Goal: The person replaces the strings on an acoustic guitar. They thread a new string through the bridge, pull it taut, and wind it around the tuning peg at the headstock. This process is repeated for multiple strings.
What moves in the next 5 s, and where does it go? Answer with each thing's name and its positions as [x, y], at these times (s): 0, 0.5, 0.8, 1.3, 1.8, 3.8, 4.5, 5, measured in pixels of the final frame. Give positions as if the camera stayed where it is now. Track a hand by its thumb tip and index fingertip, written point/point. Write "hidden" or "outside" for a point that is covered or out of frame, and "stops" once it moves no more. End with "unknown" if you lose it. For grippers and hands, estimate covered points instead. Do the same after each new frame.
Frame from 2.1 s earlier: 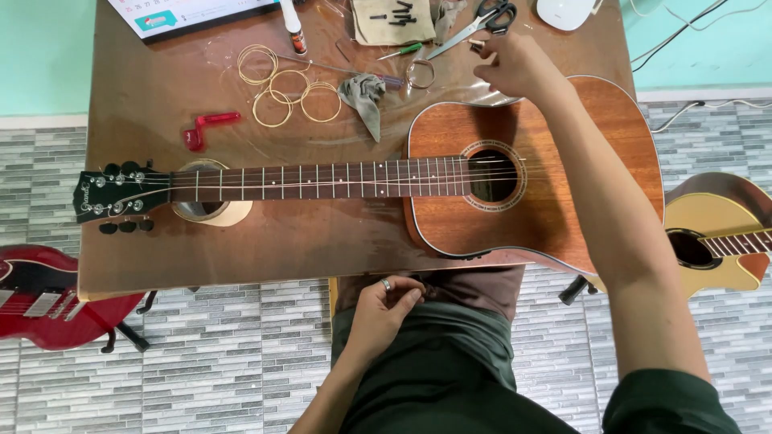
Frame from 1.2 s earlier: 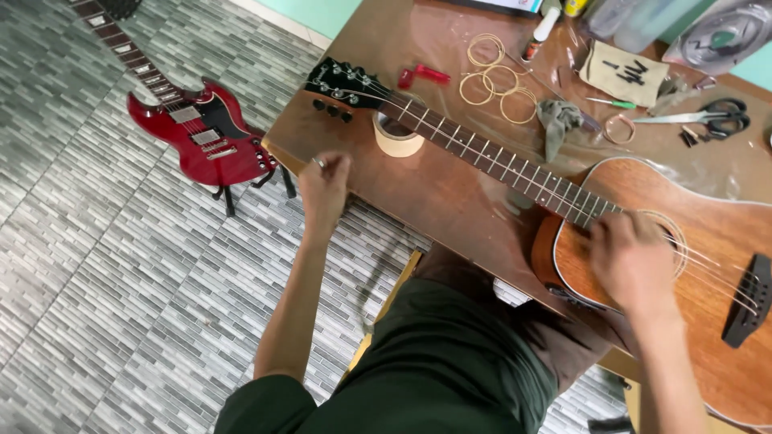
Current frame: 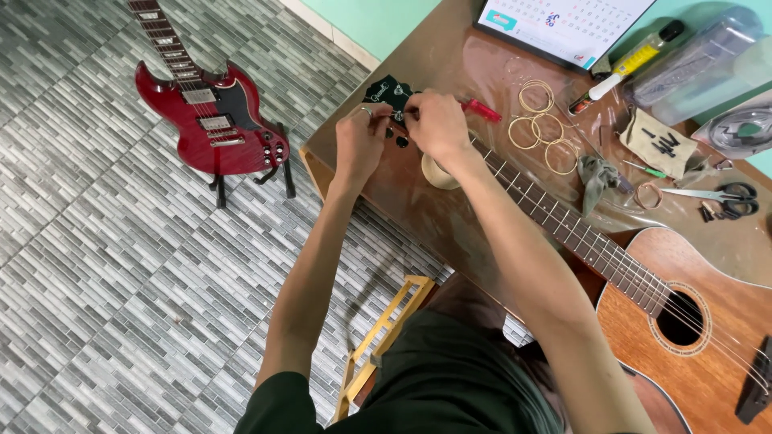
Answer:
thin bronze guitar string: [567, 235] [622, 365] [715, 433] outside outside [596, 413] [647, 399] [570, 238]
left hand: [388, 119]/[390, 109] [408, 132]/[403, 119] [555, 274]/[559, 259] outside outside [424, 217]/[419, 217] [400, 135]/[391, 131] [396, 105]/[398, 105]
right hand: [409, 113]/[405, 112] [460, 121]/[457, 120] [558, 288]/[557, 295] outside outside [765, 399]/[765, 389] outside [768, 381]/[758, 376]

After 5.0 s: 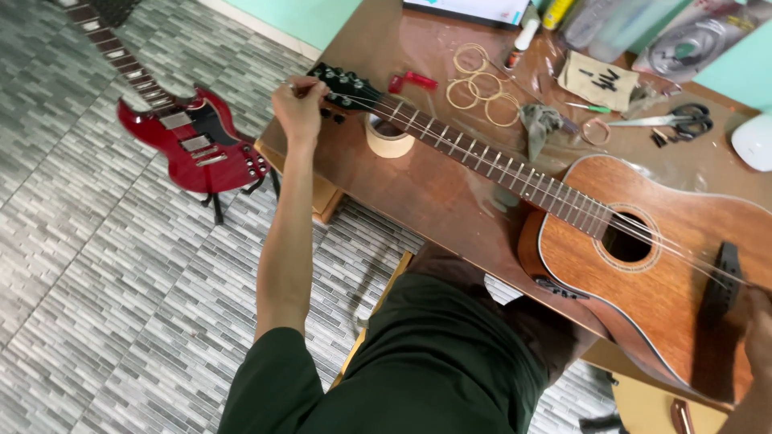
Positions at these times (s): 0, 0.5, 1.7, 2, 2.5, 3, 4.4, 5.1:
thin bronze guitar string: [513, 177] [500, 182] [506, 181] [501, 179] [473, 206] [464, 201] [494, 174] [501, 185]
left hand: [321, 81]/[321, 81] [304, 87]/[303, 87] [309, 87]/[309, 86] [311, 86]/[310, 86] [310, 86]/[309, 85] [311, 87]/[310, 87] [316, 91]/[317, 88] [322, 89]/[317, 89]
right hand: [752, 289]/[743, 287] [732, 306]/[730, 299] [738, 299]/[735, 294] [740, 306]/[734, 298] [729, 278]/[727, 263] [694, 248]/[688, 245] [743, 299]/[740, 295] [723, 298]/[717, 295]

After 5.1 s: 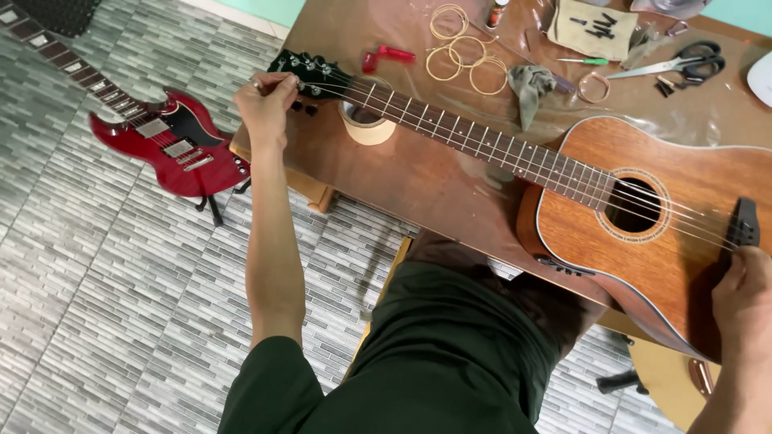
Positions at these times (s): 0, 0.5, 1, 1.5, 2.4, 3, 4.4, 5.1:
thin bronze guitar string: [495, 160] [497, 158] [501, 158] [489, 159] [496, 164] [523, 217] [580, 335] [525, 318]
left hand: [293, 78]/[288, 78] [295, 75]/[291, 77] [295, 78]/[293, 77] [290, 82]/[289, 81] [295, 80]/[292, 82] [321, 77]/[315, 77] [575, 333]/[573, 328] [528, 321]/[527, 322]
right hand: [742, 257]/[736, 253] [744, 259]/[742, 250] [746, 260]/[739, 253] [755, 262]/[744, 259] [744, 260]/[742, 256] [751, 261]/[739, 265] [592, 342]/[584, 335] [538, 329]/[537, 319]

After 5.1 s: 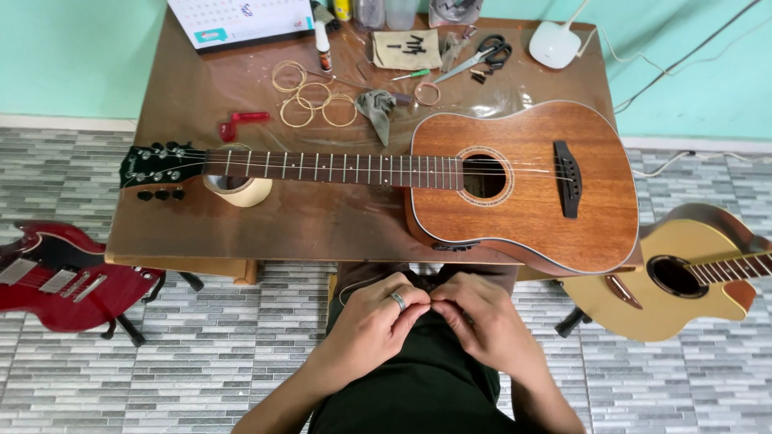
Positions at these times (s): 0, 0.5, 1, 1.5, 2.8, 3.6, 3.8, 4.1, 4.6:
thin bronze guitar string: [422, 299] [373, 309] [437, 293] [434, 320] [340, 325] [340, 307] [339, 316] [401, 304] [402, 369]
left hand: [426, 301]/[424, 302] [431, 371]/[427, 370] [426, 304]/[426, 304] [427, 323]/[427, 324] [289, 274]/[297, 278] [65, 303]/[83, 298] [106, 298]/[116, 296] [378, 300]/[381, 299] [411, 291]/[416, 286]
right hand: [435, 304]/[432, 296] [437, 367]/[439, 373] [440, 295]/[434, 291] [437, 309]/[441, 316] [344, 213]/[354, 199] [518, 309]/[511, 305] [472, 353]/[464, 328] [405, 323]/[395, 297] [422, 300]/[422, 298]

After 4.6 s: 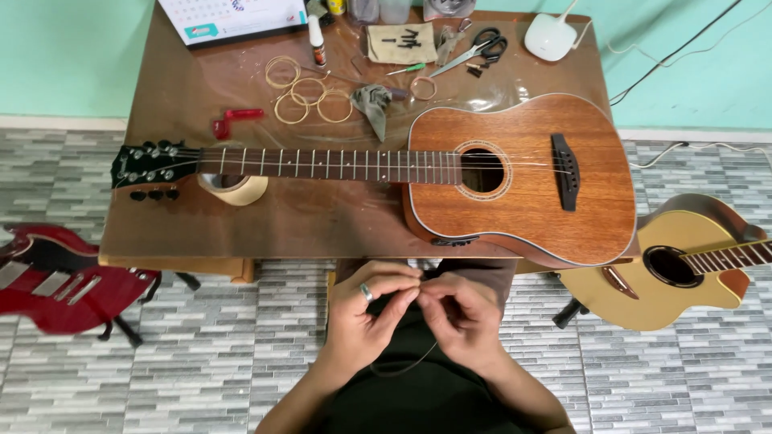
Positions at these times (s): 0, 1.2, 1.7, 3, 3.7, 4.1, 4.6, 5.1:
thin bronze guitar string: [404, 365] [424, 294] [435, 278] [409, 300] [409, 287] [381, 316] [332, 336] [419, 280]
left hand: [413, 288]/[418, 282] [403, 308]/[407, 303] [427, 302]/[424, 303] [392, 299]/[391, 306] [398, 286]/[400, 288] [375, 315]/[374, 315] outside [391, 275]/[397, 272]
right hand: [424, 296]/[424, 294] [426, 309]/[428, 311] [435, 312]/[439, 314] [415, 302]/[417, 303] [414, 295]/[418, 294] [385, 320]/[389, 322] [390, 337]/[389, 339] [435, 314]/[430, 285]

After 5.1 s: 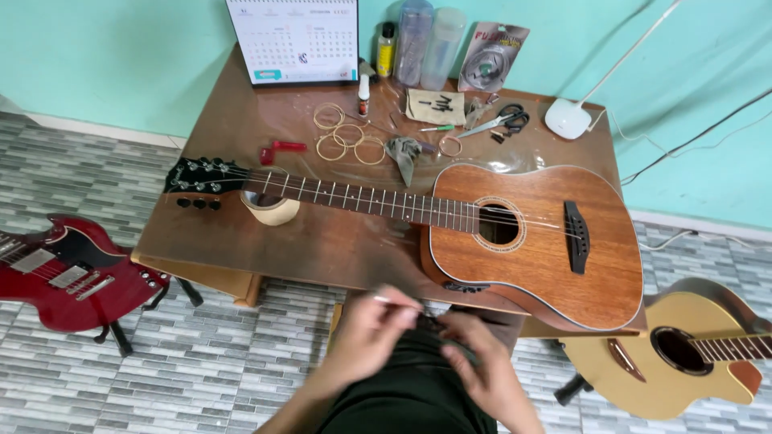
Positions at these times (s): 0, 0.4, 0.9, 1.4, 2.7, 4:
thin bronze guitar string: [428, 319] [441, 329] [433, 316] [454, 327] [430, 362] [433, 318]
left hand: [403, 311]/[409, 309] [430, 332]/[432, 332] [420, 306]/[426, 313] [442, 334]/[446, 343] [426, 362]/[425, 374] [427, 320]/[429, 333]
right hand: [441, 356]/[437, 327] [454, 331]/[451, 326] [433, 361]/[425, 355] [468, 324]/[461, 323] [443, 360]/[435, 363] [442, 312]/[444, 301]

